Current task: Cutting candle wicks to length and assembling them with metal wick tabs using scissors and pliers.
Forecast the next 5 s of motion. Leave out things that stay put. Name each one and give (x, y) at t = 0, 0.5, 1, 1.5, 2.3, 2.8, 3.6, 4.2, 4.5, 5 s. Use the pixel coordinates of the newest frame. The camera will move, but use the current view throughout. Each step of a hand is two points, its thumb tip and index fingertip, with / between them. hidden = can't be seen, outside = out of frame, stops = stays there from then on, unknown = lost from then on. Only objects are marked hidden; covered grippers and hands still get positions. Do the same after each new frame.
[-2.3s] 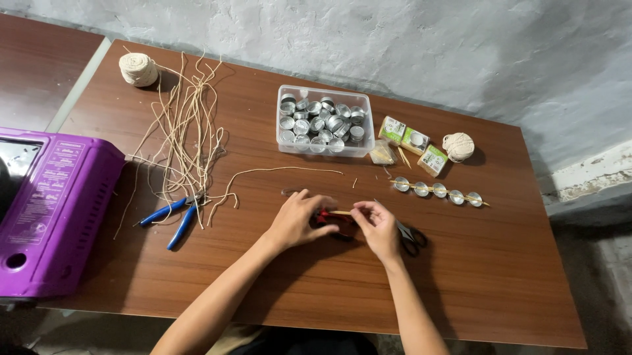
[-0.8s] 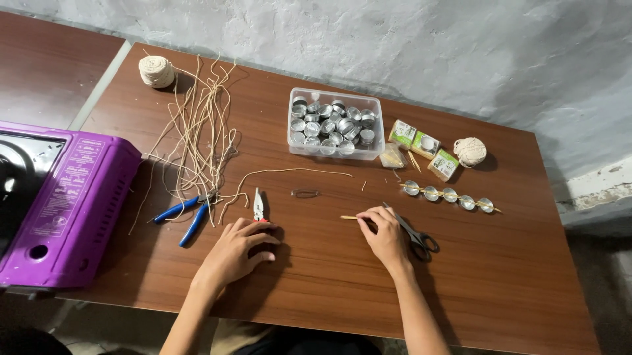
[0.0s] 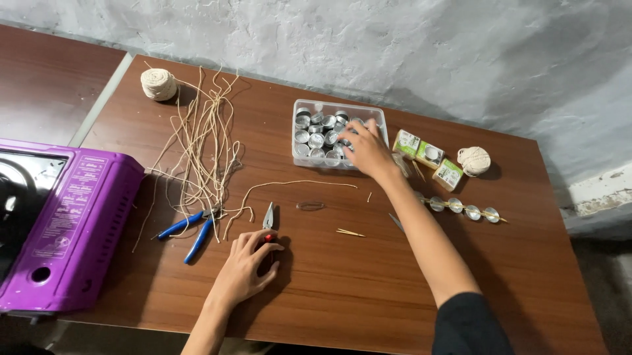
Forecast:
pair of wooden toothpicks: (351, 233) (351, 233) (351, 233) (351, 233) (340, 230) (341, 227) (344, 227) (338, 224) stops
small metal tealight cup: hidden (347, 138) (357, 213) stops
left hand: (277, 264)/(281, 250) (278, 262)/(279, 248) (286, 244)/(284, 229) (304, 212)/(300, 201) (338, 224)/(337, 216) (337, 223)/(329, 204) (348, 232)/(344, 222) (344, 227)/(337, 224) stops
right hand: (343, 148)/(339, 140) (342, 139)/(343, 135) (360, 226)/(360, 221) (377, 223)/(376, 218) (346, 237)/(344, 232) (347, 233)/(346, 228) (348, 230)/(346, 227) (345, 229)/(343, 223) (344, 229)/(341, 225) (344, 228)/(338, 226)

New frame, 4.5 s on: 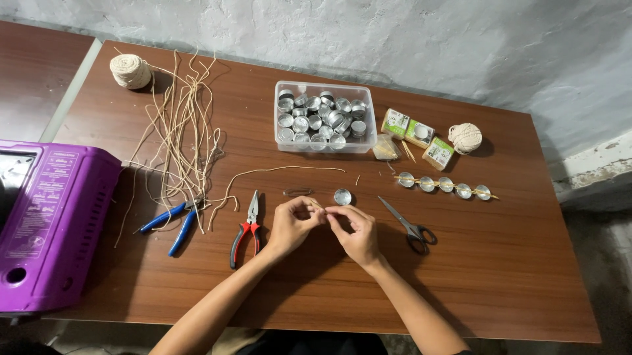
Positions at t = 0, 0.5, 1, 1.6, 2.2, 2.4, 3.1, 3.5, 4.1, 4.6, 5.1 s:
short piece of wick: (357, 179) (357, 179) (357, 179) (357, 179) (357, 179) (357, 184) (330, 202) (331, 204) (328, 205) (322, 210) (324, 212)
right hand: (327, 215)/(324, 212) (327, 215)/(321, 213) (326, 215)/(324, 210) (329, 216)/(327, 212) (367, 184)/(359, 176) (360, 184)/(363, 181) (332, 200)/(331, 198) (331, 201)/(331, 200) (329, 203)/(331, 204) (324, 209)/(324, 211) (330, 211)/(325, 209)

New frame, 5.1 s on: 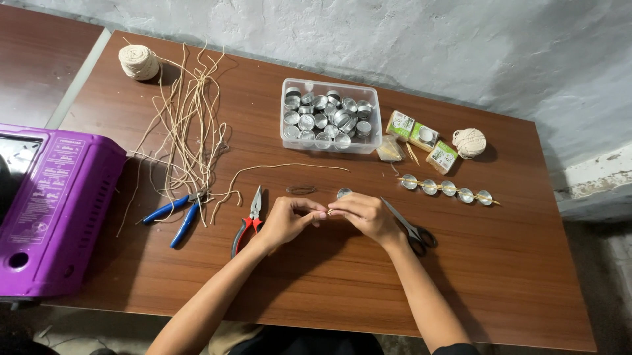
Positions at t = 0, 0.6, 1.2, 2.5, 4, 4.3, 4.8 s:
pair of wooden toothpicks: (328, 212) (325, 214) (327, 212) (325, 216) (349, 194) stops
short piece of wick: (329, 211) (329, 214) (327, 212) (326, 217) (350, 195) stops
left hand: (327, 216)/(327, 211) (323, 218)/(326, 211) (322, 217)/(325, 206) (321, 221)/(322, 209) (338, 193)/(341, 186) stops
right hand: (334, 210)/(330, 208) (336, 213)/(330, 209) (334, 213)/(328, 207) (331, 218)/(327, 216) (357, 196)/(353, 194) stops

